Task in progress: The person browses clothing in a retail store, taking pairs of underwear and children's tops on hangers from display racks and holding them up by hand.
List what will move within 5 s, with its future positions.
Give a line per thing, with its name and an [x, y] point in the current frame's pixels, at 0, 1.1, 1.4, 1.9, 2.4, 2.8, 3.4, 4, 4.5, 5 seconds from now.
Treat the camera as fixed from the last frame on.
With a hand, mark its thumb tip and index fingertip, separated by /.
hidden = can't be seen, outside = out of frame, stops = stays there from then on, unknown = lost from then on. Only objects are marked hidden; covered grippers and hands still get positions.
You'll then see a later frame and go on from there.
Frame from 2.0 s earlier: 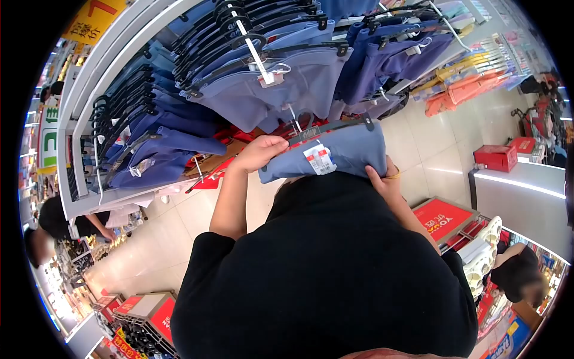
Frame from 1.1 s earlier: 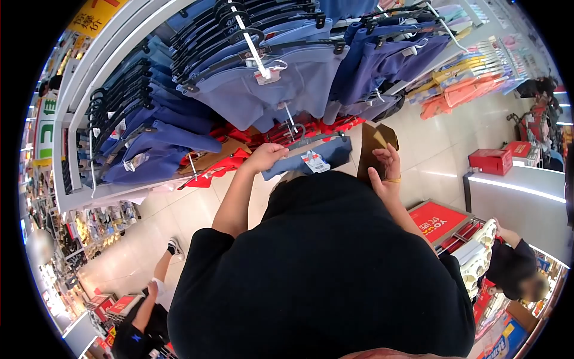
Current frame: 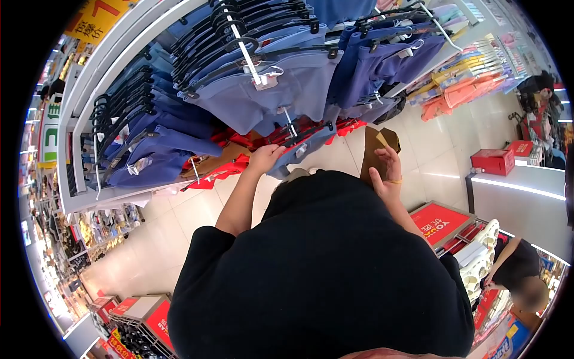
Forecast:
blue-grey underwear on black hanger: [302, 149] [287, 130] stops
light blue underwear on black hanger: [372, 109] [372, 109] [372, 109] [386, 105] [432, 136] [442, 129] [414, 128] [370, 117] [373, 116] [367, 110]
brown paper bag: [379, 151] [416, 159] [428, 153] [459, 147] [469, 154] [464, 144] [456, 139] [447, 128] [426, 119] [427, 116]
left hand: [283, 148]/[280, 154] [304, 170]/[299, 164] [362, 126]/[363, 111] [364, 122]/[359, 121] [418, 129]/[416, 130] [434, 113]/[432, 115] [397, 117]/[392, 120] [368, 114]/[361, 118] [363, 112]/[355, 117] [360, 118]/[355, 116]
right hand: [372, 168]/[387, 146] [395, 176]/[412, 161] [415, 173]/[429, 160] [449, 163]/[458, 152] [455, 156]/[468, 142] [455, 152]/[456, 147] [448, 150]/[452, 141] [441, 143]/[445, 135] [426, 142]/[431, 133] [424, 137]/[425, 131]

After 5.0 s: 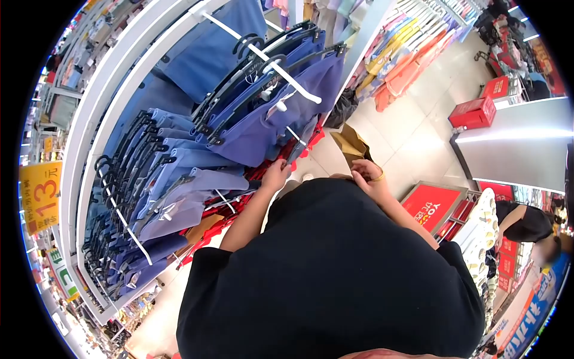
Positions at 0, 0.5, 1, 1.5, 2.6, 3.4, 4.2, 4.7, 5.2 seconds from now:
brown paper bag: [352, 146] [342, 151] [346, 157] [353, 164] [262, 260] [217, 332] [214, 308] [205, 303] [198, 298]
red underwear on black hanger: [205, 238] [205, 238] [205, 238] [205, 238] [205, 238] [205, 238] [207, 249] [227, 295] [223, 279]
left hand: [291, 166]/[286, 163] [286, 166]/[280, 155] [308, 179]/[310, 176] [303, 194]/[300, 192] [268, 269]/[278, 263] [225, 314]/[206, 318] [220, 304]/[208, 308] [222, 293]/[213, 297] [212, 301]/[208, 303]
right hand: [353, 173]/[354, 165] [353, 174]/[354, 165] [356, 178]/[356, 168] [362, 181]/[361, 171] [275, 269]/[279, 257] [213, 271]/[201, 258] [194, 254]/[196, 256] [201, 286]/[201, 289] [197, 274]/[198, 276]

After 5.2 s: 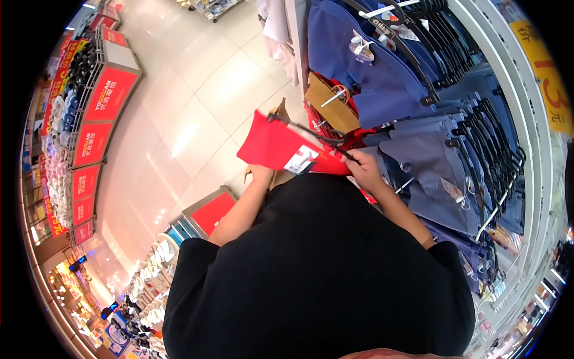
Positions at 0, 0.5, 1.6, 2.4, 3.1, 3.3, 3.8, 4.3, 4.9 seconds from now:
brown paper bag: [274, 121] [238, 144] [222, 133] [249, 139] [279, 142] [304, 159] [356, 205] [364, 238] [377, 241]
red underwear on black hanger: [291, 151] [300, 141] [305, 136] [327, 108] [327, 108] [327, 108] [327, 108] hidden hidden
left hand: [273, 146]/[265, 137] [266, 146]/[267, 143] [247, 135]/[245, 145] [245, 125]/[242, 138] [284, 147]/[273, 152] [305, 161]/[293, 161] [348, 215]/[334, 207] [361, 233]/[357, 220] [377, 233]/[375, 224]
right hand: [348, 160]/[343, 159] [338, 143]/[342, 144] [332, 123]/[340, 133] [318, 215]/[324, 216] [316, 251]/[317, 251] [314, 270]/[314, 270] [320, 294]/[318, 292] [305, 292]/[302, 290] [342, 299]/[338, 297]

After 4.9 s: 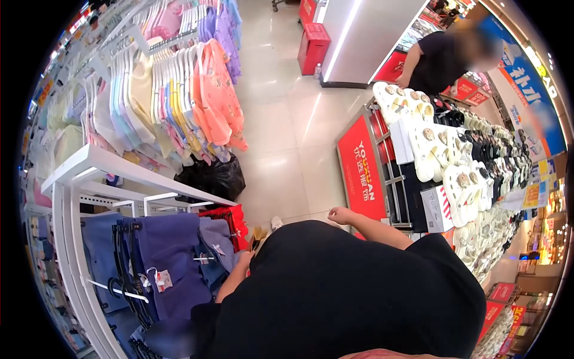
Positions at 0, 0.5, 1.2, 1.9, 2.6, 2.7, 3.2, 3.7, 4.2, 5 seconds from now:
brown paper bag: [258, 237] [247, 230] [252, 188] [288, 72] [298, 43] [288, 43] [276, 44] [291, 41] stops
coral printed top on white hanger: [221, 94] [221, 94] [221, 94] [221, 94] [215, 94] [215, 94] [246, 84] [273, 83] [268, 65] [272, 72]
left hand: [255, 251]/[253, 257] [250, 241]/[249, 248] [254, 190]/[255, 200] [271, 86]/[260, 76] [208, 77]/[205, 80] [207, 76]/[205, 81] [205, 63]/[204, 60] [211, 59]/[210, 55] [221, 74]/[219, 68] [216, 63]/[213, 55]
right hand: [328, 218]/[330, 217] [338, 221]/[339, 220] [302, 149]/[303, 150] [287, 87]/[282, 91] [328, 32]/[305, 39] [323, 30]/[299, 37] [276, 33]/[283, 19] [287, 22]/[291, 20] [305, 0]/[308, 1] [291, 20]/[296, 17]

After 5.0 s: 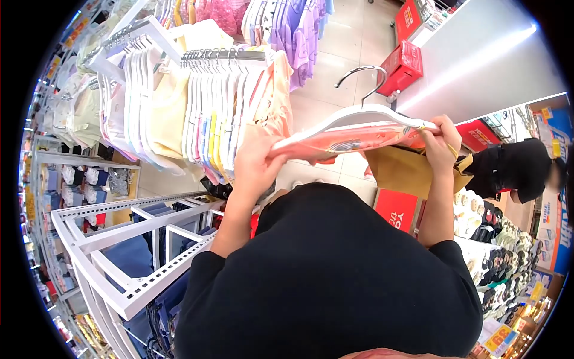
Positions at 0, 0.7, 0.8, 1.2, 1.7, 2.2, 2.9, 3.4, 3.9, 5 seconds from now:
brown paper bag: [408, 171] [363, 155] [362, 153] [365, 147] [356, 136] [394, 101] [422, 81] [415, 73] [395, 37] [377, 10]
coral printed top on white hanger: [354, 139] [300, 138] [296, 132] [284, 119] [284, 112] stops
purple printed top on white hanger: [307, 40] [307, 40] [307, 40] [307, 40] [307, 40] [307, 40] [307, 40] [307, 40] [307, 29] [315, 15]
left hand: [284, 154]/[283, 138] [258, 142]/[255, 139] [253, 139]/[252, 136] [252, 137]/[249, 132] [276, 159]/[268, 150] [279, 187]/[274, 191] [339, 111]/[334, 112] [336, 25]/[326, 13] outside outside
right hand: [422, 126]/[431, 126] [403, 117]/[405, 115] [398, 115]/[401, 114] [390, 114]/[393, 114] [387, 105]/[383, 110] [402, 86]/[401, 93] [415, 78]/[418, 84] [412, 74]/[416, 80] [394, 41]/[402, 49] [381, 12]/[371, 14]

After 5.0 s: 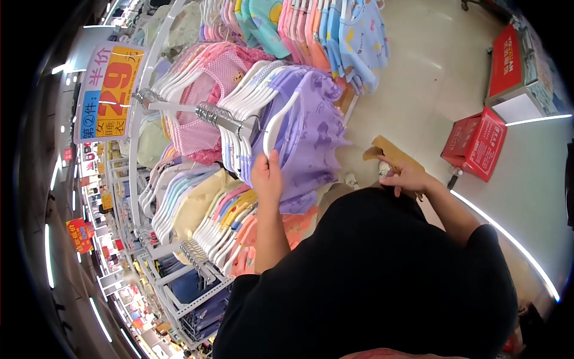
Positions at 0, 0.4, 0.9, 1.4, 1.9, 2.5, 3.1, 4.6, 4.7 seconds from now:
brown paper bag: [393, 157] [405, 136] [403, 161] [398, 149] [408, 143] [397, 144] [398, 146] [349, 134] [352, 134]
purple printed top on white hanger: [307, 139] [287, 162] [265, 146] [324, 148] [315, 150] [302, 132] [303, 123] stops
left hand: [274, 152]/[275, 156] [184, 232]/[186, 222] [144, 247]/[155, 239] [253, 165]/[251, 160] [265, 156]/[267, 156] [245, 141]/[228, 139] [246, 117]/[231, 114] [223, 150]/[215, 144] [239, 158]/[232, 153]
right hand: [383, 182]/[382, 159] [380, 155]/[386, 114] [378, 144]/[372, 142] [397, 143]/[390, 135] [406, 134]/[399, 125] [405, 141]/[399, 132] [399, 144]/[393, 135] [356, 146]/[356, 136] [359, 145]/[359, 137]

